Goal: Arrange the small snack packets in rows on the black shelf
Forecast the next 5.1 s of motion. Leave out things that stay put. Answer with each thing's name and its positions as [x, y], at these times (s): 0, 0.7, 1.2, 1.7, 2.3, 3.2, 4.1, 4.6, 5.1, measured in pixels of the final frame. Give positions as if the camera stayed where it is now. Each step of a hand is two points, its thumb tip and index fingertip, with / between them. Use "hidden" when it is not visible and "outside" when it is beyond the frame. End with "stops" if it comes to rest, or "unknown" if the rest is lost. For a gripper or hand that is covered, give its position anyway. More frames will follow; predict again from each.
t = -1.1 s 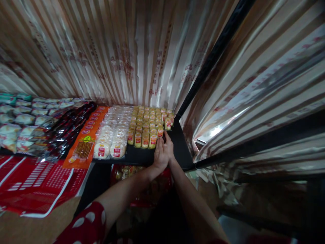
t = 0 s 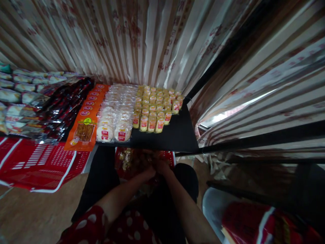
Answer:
small yellow snack packet with red label: hidden [158, 157] [153, 167] [149, 184] [163, 159] [169, 124] stops
right hand: [155, 166]/[153, 161] [155, 158]/[156, 154] [157, 168]/[156, 161] [151, 187]/[148, 171] [164, 162]/[164, 156] [171, 123]/[170, 122] [174, 131]/[175, 127] [150, 175]/[148, 172] [150, 170]/[149, 166]

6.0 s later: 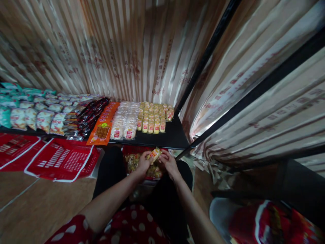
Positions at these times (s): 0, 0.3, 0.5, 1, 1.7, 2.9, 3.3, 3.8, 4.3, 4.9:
small yellow snack packet with red label: [154, 155] [155, 154] [153, 149] [144, 131] [140, 128] stops
left hand: [154, 157]/[153, 154] [154, 158]/[152, 155] [151, 154]/[151, 151] [142, 144]/[143, 137] [141, 140]/[141, 133] [152, 174]/[155, 175] [153, 181]/[153, 181] [153, 186]/[156, 187] [156, 184]/[158, 184] [160, 158]/[159, 157]
right hand: [159, 156]/[160, 151] [159, 155]/[158, 152] [154, 152]/[154, 148] [145, 133]/[147, 131] [144, 132]/[142, 128] [158, 172]/[157, 170] [157, 170]/[157, 168] unknown

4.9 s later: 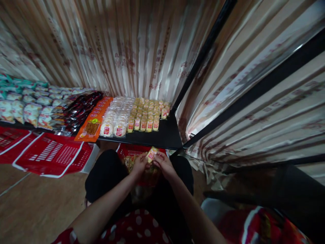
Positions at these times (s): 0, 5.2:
small yellow snack packet with red label: [151, 155] [138, 125]
left hand: [150, 157]/[149, 156] [142, 156]/[143, 155]
right hand: [154, 155]/[155, 154] [148, 159]/[146, 156]

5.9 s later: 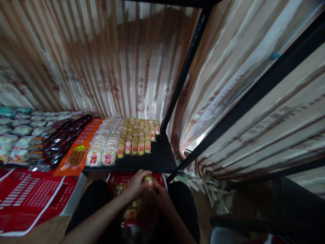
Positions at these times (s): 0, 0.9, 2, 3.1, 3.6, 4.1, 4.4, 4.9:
small yellow snack packet with red label: [149, 181] [158, 142] [153, 137] stops
small yellow snack packet with red label: hidden hidden hidden hidden hidden hidden [147, 183] [159, 149]
left hand: [146, 182]/[152, 175] [159, 150]/[158, 145] [159, 146]/[159, 140] unknown
right hand: [149, 187]/[145, 184] [160, 145]/[160, 142] [156, 143]/[157, 138] unknown

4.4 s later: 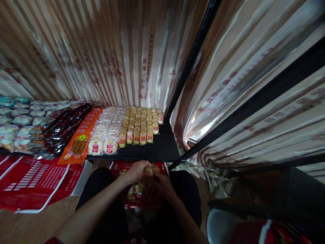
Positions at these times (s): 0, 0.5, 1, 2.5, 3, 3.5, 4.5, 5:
small yellow snack packet with red label: [149, 171] [163, 139] [157, 132] stops
small yellow snack packet with red label: hidden hidden hidden hidden hidden hidden [154, 170] [163, 145]
left hand: [150, 173]/[151, 168] [160, 145]/[162, 141] [161, 139]/[159, 134] [152, 171]/[156, 169] [154, 191]/[156, 192] [152, 181]/[151, 175] [150, 176]/[150, 175] [156, 157]/[155, 151]
right hand: [150, 179]/[147, 176] [163, 141]/[164, 137] [160, 134]/[160, 130] [154, 169]/[150, 167] [155, 181]/[156, 179] [153, 180]/[151, 177] unknown

